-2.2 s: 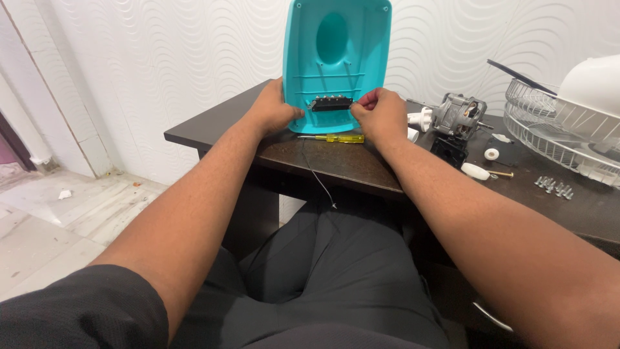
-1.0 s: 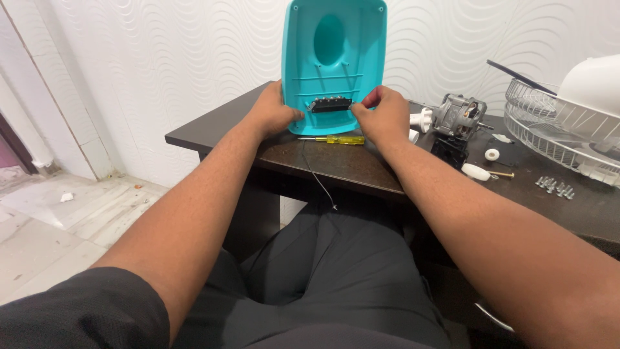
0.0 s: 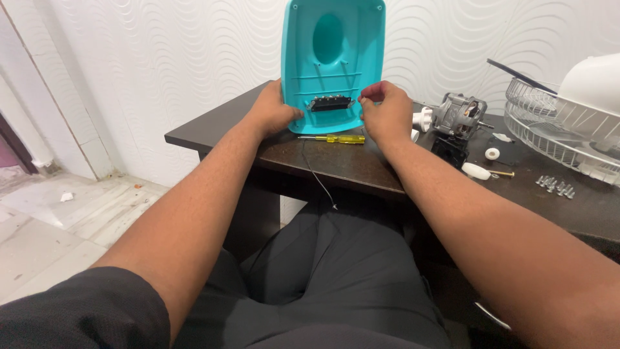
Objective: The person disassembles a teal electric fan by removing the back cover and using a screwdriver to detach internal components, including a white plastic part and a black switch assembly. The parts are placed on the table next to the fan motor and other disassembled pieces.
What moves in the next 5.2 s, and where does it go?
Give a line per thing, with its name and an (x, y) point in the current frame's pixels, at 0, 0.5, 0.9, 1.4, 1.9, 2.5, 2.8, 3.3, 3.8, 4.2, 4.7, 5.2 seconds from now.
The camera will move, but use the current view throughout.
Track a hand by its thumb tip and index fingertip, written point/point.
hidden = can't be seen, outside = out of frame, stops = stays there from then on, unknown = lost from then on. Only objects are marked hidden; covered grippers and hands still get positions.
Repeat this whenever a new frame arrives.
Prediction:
small metal screw: (360, 99) (423, 131) (478, 160) (556, 201) (559, 201) hidden hidden hidden hidden hidden hidden hidden
right hand: (364, 98)/(364, 96) (418, 119)/(428, 114) (560, 184)/(567, 187) (562, 201)/(574, 195) (550, 218)/(554, 207) (553, 208)/(552, 204) (546, 203)/(547, 197) (536, 78)/(488, 75) (405, 37)/(395, 38) (366, 70)/(373, 64) (328, 119)/(330, 88) (336, 113)/(335, 96)

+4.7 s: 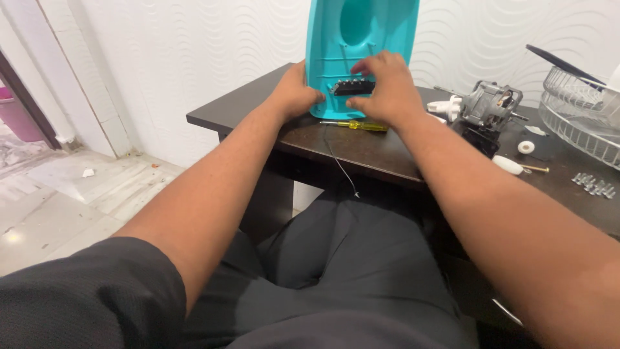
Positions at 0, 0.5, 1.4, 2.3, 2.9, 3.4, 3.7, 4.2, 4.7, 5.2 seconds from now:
teal plastic fan base: (359, 52) (361, 46) (359, 46) (348, 46) (353, 50) (351, 49) (345, 48) stops
black switch assembly with white buttons: (354, 87) (354, 87) (360, 90) (363, 77) (361, 79) (365, 79) (365, 80) (358, 74) (355, 76) (352, 80)
left hand: (322, 98)/(324, 70) (322, 97)/(323, 72) (322, 98)/(321, 76) (321, 99)/(317, 80) (323, 102)/(323, 90) (321, 71)/(291, 47) (318, 44)/(280, 23) (350, 78)/(347, 51) (344, 87)/(346, 50) (339, 88)/(341, 67)
right hand: (351, 106)/(356, 73) (360, 99)/(360, 81) (367, 99)/(367, 84) (359, 91)/(375, 78) (360, 96)/(375, 64) (363, 91)/(375, 67) (365, 92)/(377, 66) (351, 88)/(369, 66) (351, 89)/(371, 74) (353, 95)/(367, 71)

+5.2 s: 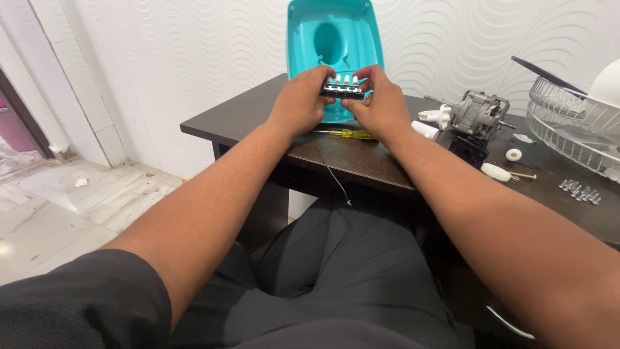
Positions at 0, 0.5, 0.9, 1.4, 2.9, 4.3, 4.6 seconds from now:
black switch assembly with white buttons: (343, 89) (344, 89) (345, 91) (348, 94) (346, 102) stops
left hand: (330, 98)/(332, 77) (334, 103)/(334, 72) (332, 97)/(332, 81) (333, 102)/(338, 80) (332, 116)/(342, 89) stops
right hand: (344, 104)/(358, 80) (339, 97)/(359, 78) (340, 102)/(358, 85) (338, 109)/(354, 84) (340, 118)/(350, 92) (341, 118)/(355, 93) (340, 118)/(355, 94)

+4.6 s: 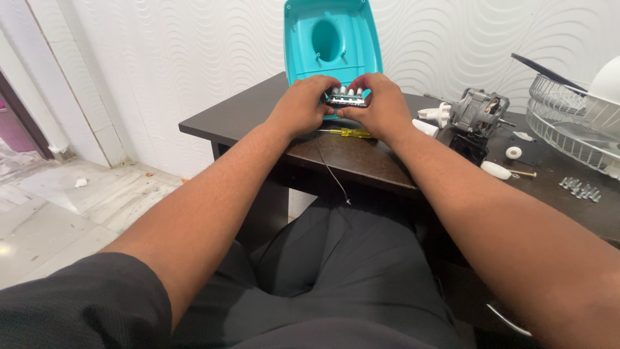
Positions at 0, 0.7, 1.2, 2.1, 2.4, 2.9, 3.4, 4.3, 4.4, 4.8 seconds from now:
black switch assembly with white buttons: (346, 98) (345, 92) (343, 88) (344, 92) (345, 89) (343, 86) stops
left hand: (331, 110)/(338, 85) (330, 105)/(336, 80) (330, 98)/(330, 66) (331, 103)/(333, 74) (339, 103)/(335, 74) (337, 100)/(333, 75) (336, 102)/(335, 71) (339, 105)/(335, 76) (339, 104)/(334, 76) (336, 101)/(329, 76)
right hand: (340, 116)/(354, 92) (336, 109)/(359, 82) (361, 71)/(353, 87) (345, 107)/(356, 83) (346, 105)/(360, 82) (342, 100)/(357, 78) (348, 106)/(349, 77) (345, 109)/(351, 80) (345, 109)/(351, 79) (346, 103)/(347, 78)

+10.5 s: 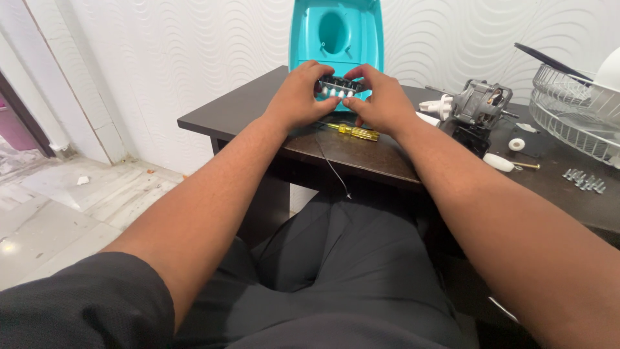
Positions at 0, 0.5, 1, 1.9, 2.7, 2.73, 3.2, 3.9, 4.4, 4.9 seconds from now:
left hand: (337, 100)/(332, 72) (339, 97)/(332, 74) (331, 100)/(336, 77) (336, 100)/(333, 79) (337, 100)/(331, 75) (337, 100)/(331, 76) (340, 100)/(333, 77) (340, 99)/(333, 74) (340, 100)/(332, 79) (344, 100)/(329, 84)
right hand: (345, 102)/(348, 79) (343, 106)/(351, 77) (341, 95)/(354, 82) (343, 96)/(356, 79) (340, 97)/(358, 81) (341, 97)/(358, 81) (346, 97)/(358, 80) (347, 95)/(360, 76) stops

